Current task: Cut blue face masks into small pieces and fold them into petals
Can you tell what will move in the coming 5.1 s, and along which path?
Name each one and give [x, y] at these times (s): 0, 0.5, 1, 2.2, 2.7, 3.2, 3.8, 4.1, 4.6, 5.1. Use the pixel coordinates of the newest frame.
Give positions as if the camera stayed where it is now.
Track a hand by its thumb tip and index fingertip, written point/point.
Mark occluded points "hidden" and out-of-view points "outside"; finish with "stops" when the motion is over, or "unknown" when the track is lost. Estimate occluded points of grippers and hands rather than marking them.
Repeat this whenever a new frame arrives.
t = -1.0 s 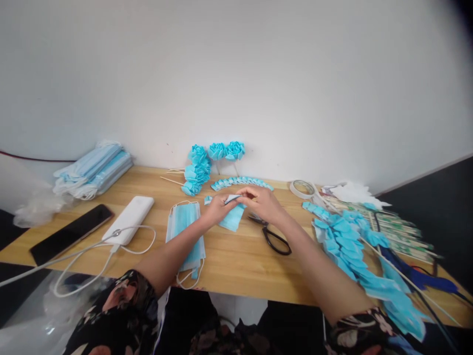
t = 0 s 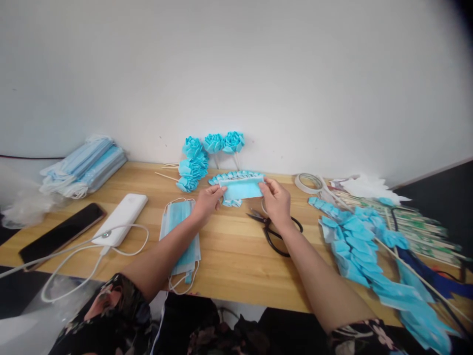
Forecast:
left hand: [229, 186]/[224, 196] [228, 185]/[223, 194] [229, 188]/[226, 188] [229, 185]/[233, 184] [229, 184]/[230, 186] [227, 183]/[221, 194] [228, 185]/[224, 193] [227, 183]/[225, 190] stops
right hand: [261, 183]/[259, 181] [261, 183]/[261, 191] [259, 185]/[259, 192] [248, 190]/[250, 177] [249, 191]/[247, 178] [254, 187]/[253, 184] [262, 184]/[261, 192] [263, 183]/[263, 191] [259, 184]/[260, 191] [256, 185]/[261, 192]

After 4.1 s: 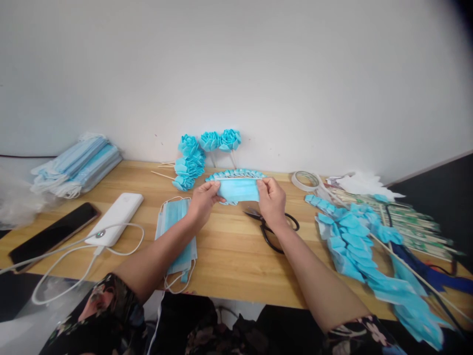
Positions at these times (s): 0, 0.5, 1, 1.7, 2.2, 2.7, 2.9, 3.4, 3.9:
blue face mask piece: [239, 190] [237, 188] [237, 188] [237, 189] [236, 188] [254, 180] [247, 182] [225, 192] [232, 202]
blue face mask piece: hidden hidden hidden hidden hidden [224, 213] [229, 230] stops
left hand: [223, 181]/[222, 188] [221, 179]/[221, 185] [221, 180]/[220, 185] [223, 181]/[216, 189] [220, 179]/[215, 189] [236, 199]/[230, 210] [235, 192]/[238, 200] [227, 186]/[227, 185] [238, 198]/[231, 204]
right hand: [260, 180]/[259, 188] [255, 181]/[256, 189] [253, 183]/[257, 189] [254, 183]/[254, 190] [254, 183]/[253, 188] [271, 175]/[268, 175] [263, 178]/[259, 176] [226, 208]/[222, 211] [234, 198]/[232, 198]

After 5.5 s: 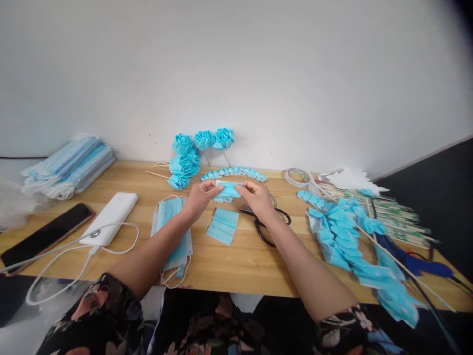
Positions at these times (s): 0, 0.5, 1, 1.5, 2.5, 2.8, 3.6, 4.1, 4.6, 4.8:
black-handled scissors: [262, 224] [262, 224] [262, 224] [262, 224] [262, 224] [262, 224] [262, 224] [264, 224] [283, 218] [253, 214]
blue face mask piece: [228, 189] [228, 191] [229, 195] [227, 188] [229, 190] [231, 188] [226, 187] [219, 186] [212, 177] [213, 177]
left hand: [226, 187]/[222, 191] [226, 188]/[221, 191] [228, 194]/[231, 191] [224, 185]/[224, 187] [225, 188]/[221, 190] [226, 189]/[223, 190] [229, 191]/[228, 181] [218, 181]/[218, 181] [209, 178]/[209, 176] [208, 177]/[209, 175]
right hand: [236, 187]/[238, 194] [235, 187]/[235, 190] [231, 194]/[230, 196] [229, 196]/[232, 173] [238, 191]/[237, 170] [233, 195]/[233, 172] [234, 194]/[231, 173] [267, 218]/[263, 213] [270, 220]/[267, 203] [252, 210]/[237, 206]

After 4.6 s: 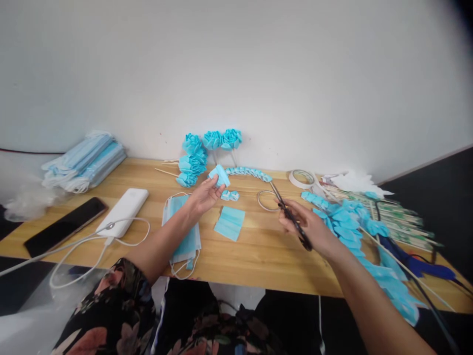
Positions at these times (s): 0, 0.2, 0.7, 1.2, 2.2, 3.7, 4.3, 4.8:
black-handled scissors: [290, 216] [264, 211] [253, 205] [248, 203] [250, 204] [248, 208] stops
left hand: [217, 177]/[217, 175] [216, 176]/[217, 174] [216, 176]/[219, 174] [222, 176]/[221, 177] [224, 177]/[224, 179] [225, 177]/[226, 181] [223, 176]/[223, 179] [222, 175]/[223, 178]
right hand: [276, 219]/[273, 202] [260, 208]/[245, 204] [249, 197]/[233, 203] [246, 194]/[231, 200] [247, 194]/[236, 202] [246, 201]/[233, 197] stops

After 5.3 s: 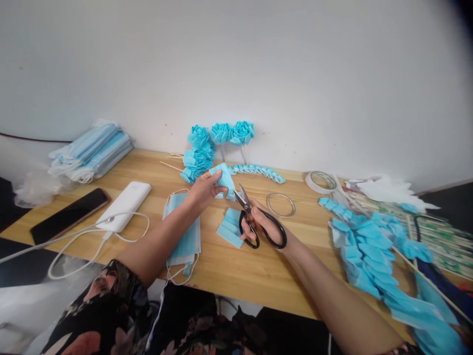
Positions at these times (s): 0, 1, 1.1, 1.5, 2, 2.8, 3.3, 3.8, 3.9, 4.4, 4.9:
blue face mask piece: [224, 178] [226, 180] [227, 180] [229, 181] [232, 184] [235, 183] [234, 182] [229, 182] stops
left hand: [224, 170]/[225, 173] [230, 173]/[230, 177] [230, 174]/[231, 179] [231, 175]/[233, 179] [235, 179]/[237, 183] [233, 176]/[235, 179] [233, 176]/[235, 179] [235, 181]/[234, 183] [235, 182]/[234, 184] [235, 181]/[234, 184] [231, 177]/[231, 181]
right hand: [251, 208]/[235, 197] [251, 208]/[235, 196] [252, 207]/[236, 197] [253, 205]/[238, 196] [252, 204]/[241, 189] [257, 200]/[244, 187] [253, 203]/[244, 186] [264, 205]/[238, 192] [264, 204]/[238, 193] [261, 203]/[239, 192] [260, 203]/[238, 192]

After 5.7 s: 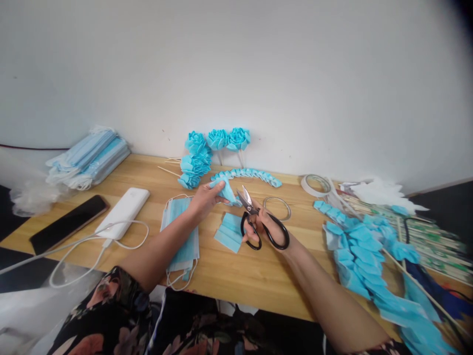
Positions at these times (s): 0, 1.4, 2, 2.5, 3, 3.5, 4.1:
blue face mask piece: [225, 189] [223, 185] [227, 190] [227, 191] [229, 192] [234, 196] [234, 195]
left hand: [227, 183]/[230, 188] [218, 173]/[225, 182] [225, 180]/[231, 190] [225, 182]/[233, 192] [228, 184]/[235, 193] [234, 189]/[241, 198] [233, 187]/[240, 194]
right hand: [261, 208]/[238, 196] [260, 211]/[238, 196] [253, 216]/[238, 196] [252, 215]/[241, 194] [254, 214]/[242, 193] [253, 213]/[240, 193] [257, 208]/[240, 192]

